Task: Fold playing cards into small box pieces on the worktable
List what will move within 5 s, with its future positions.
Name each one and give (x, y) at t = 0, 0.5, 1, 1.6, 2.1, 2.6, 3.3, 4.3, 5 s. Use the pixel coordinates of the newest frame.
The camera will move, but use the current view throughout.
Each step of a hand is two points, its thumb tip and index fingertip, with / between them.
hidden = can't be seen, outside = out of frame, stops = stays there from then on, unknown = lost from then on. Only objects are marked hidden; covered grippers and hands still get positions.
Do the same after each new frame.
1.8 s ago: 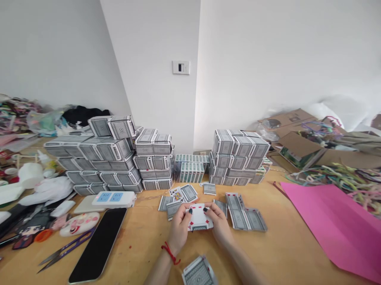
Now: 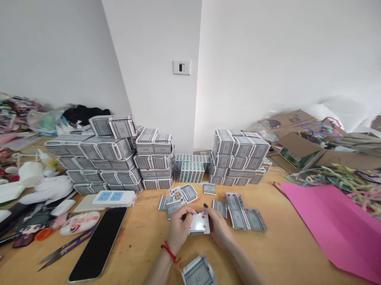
right hand: (204, 210)/(203, 215) (202, 214)/(203, 220) (200, 212)/(198, 217) (199, 213)/(198, 218) (202, 214)/(199, 216) (201, 215)/(200, 217) (202, 212)/(202, 217) (202, 210)/(202, 213) (200, 213)/(203, 226)

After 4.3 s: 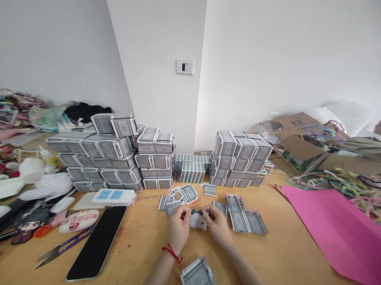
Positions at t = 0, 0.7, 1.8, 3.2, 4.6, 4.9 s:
red-diamond playing card folded into a box piece: (198, 220) (202, 228) (199, 221) (199, 222) (201, 224) (203, 219)
left hand: (191, 211)/(192, 214) (195, 217)/(197, 220) (191, 212)/(194, 213) (192, 213)/(192, 215) (197, 216)/(204, 219) (197, 215)/(205, 219)
right hand: (203, 212)/(202, 214) (201, 214)/(203, 227) (201, 213)/(197, 216) (203, 213)/(204, 217) (205, 212)/(203, 212) (214, 206)/(211, 206)

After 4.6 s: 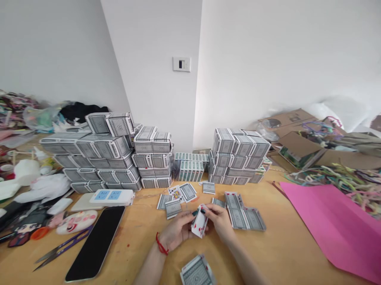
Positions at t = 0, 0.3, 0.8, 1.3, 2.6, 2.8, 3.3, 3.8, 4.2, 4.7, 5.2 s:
red-diamond playing card folded into a box piece: (200, 222) (202, 217) (203, 211) (199, 211) (200, 213) (200, 213) (202, 214) stops
left hand: (196, 214)/(203, 217) (195, 214)/(204, 218) (195, 216)/(193, 216) (197, 221)/(199, 223) (197, 225)/(198, 225) (197, 224)/(198, 224) (198, 225)/(202, 223) (201, 225)/(207, 218) (202, 227)/(207, 219) (203, 226)/(207, 221) (203, 226)/(207, 222)
right hand: (204, 210)/(201, 210) (212, 203)/(210, 204) (212, 203)/(215, 208) (204, 209)/(203, 208) (202, 211)/(202, 202) (202, 212)/(201, 201) (203, 209)/(200, 204) stops

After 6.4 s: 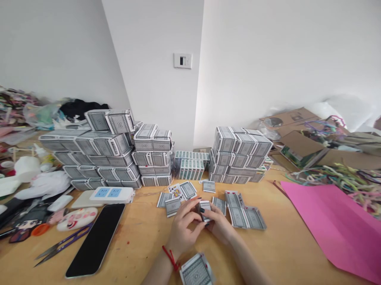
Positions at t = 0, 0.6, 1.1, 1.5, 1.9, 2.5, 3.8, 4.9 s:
red-diamond playing card folded into a box piece: (204, 211) (202, 209) (186, 200) (196, 201) (203, 205) (202, 211) (198, 211) (199, 212)
left hand: (202, 222)/(202, 224) (199, 217)/(199, 208) (179, 199)/(181, 197) (188, 204)/(188, 197) (201, 217)/(198, 197) (202, 221)/(202, 201) (195, 210)/(200, 205) (196, 209)/(199, 214)
right hand: (203, 212)/(199, 202) (204, 207)/(199, 200) (199, 212)/(198, 201) (204, 210)/(201, 196) (208, 207)/(205, 193) (203, 216)/(201, 196) (197, 220)/(197, 201) (197, 223)/(195, 203)

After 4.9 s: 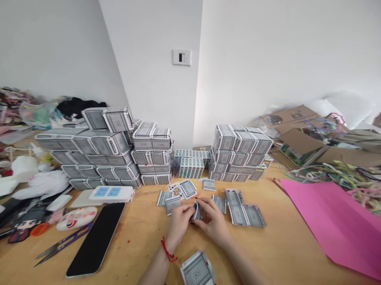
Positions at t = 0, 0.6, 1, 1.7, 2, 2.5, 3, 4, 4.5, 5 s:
left hand: (196, 207)/(200, 212) (196, 211)/(200, 205) (198, 210)/(201, 214) (198, 210)/(196, 221) (199, 214)/(203, 216) (193, 207)/(198, 206) (195, 210)/(198, 216) (196, 209)/(197, 207) (194, 206)/(197, 208) (193, 205)/(195, 211)
right hand: (197, 221)/(195, 201) (197, 215)/(199, 196) (198, 217)/(198, 197) (199, 218)/(199, 198) (198, 218)/(199, 198) (196, 223)/(195, 201) (197, 217)/(198, 198) (204, 206)/(205, 208) (202, 207)/(200, 211) (202, 205)/(200, 216)

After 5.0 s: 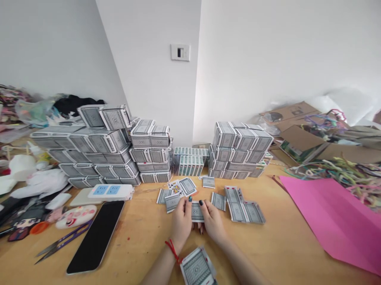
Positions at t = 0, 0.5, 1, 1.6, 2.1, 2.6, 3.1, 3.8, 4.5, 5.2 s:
red-diamond playing card folded into a box piece: (197, 211) (193, 209) (198, 197) (194, 207) (196, 209) (200, 203) (195, 201) (207, 185) stops
left hand: (192, 202)/(194, 208) (186, 200)/(189, 204) (182, 196)/(188, 199) (188, 201)/(191, 200) (192, 202)/(195, 206) (195, 205)/(193, 217) (191, 201)/(190, 205) (184, 198)/(186, 204) (180, 206)/(182, 191) (191, 208)/(188, 192)
right hand: (201, 202)/(199, 213) (196, 208)/(196, 214) (202, 202)/(197, 206) (200, 204)/(195, 209) (201, 203)/(201, 211) (205, 201)/(205, 206) (203, 203)/(202, 215) (210, 195)/(205, 197) (208, 198)/(203, 199) (208, 198)/(205, 193)

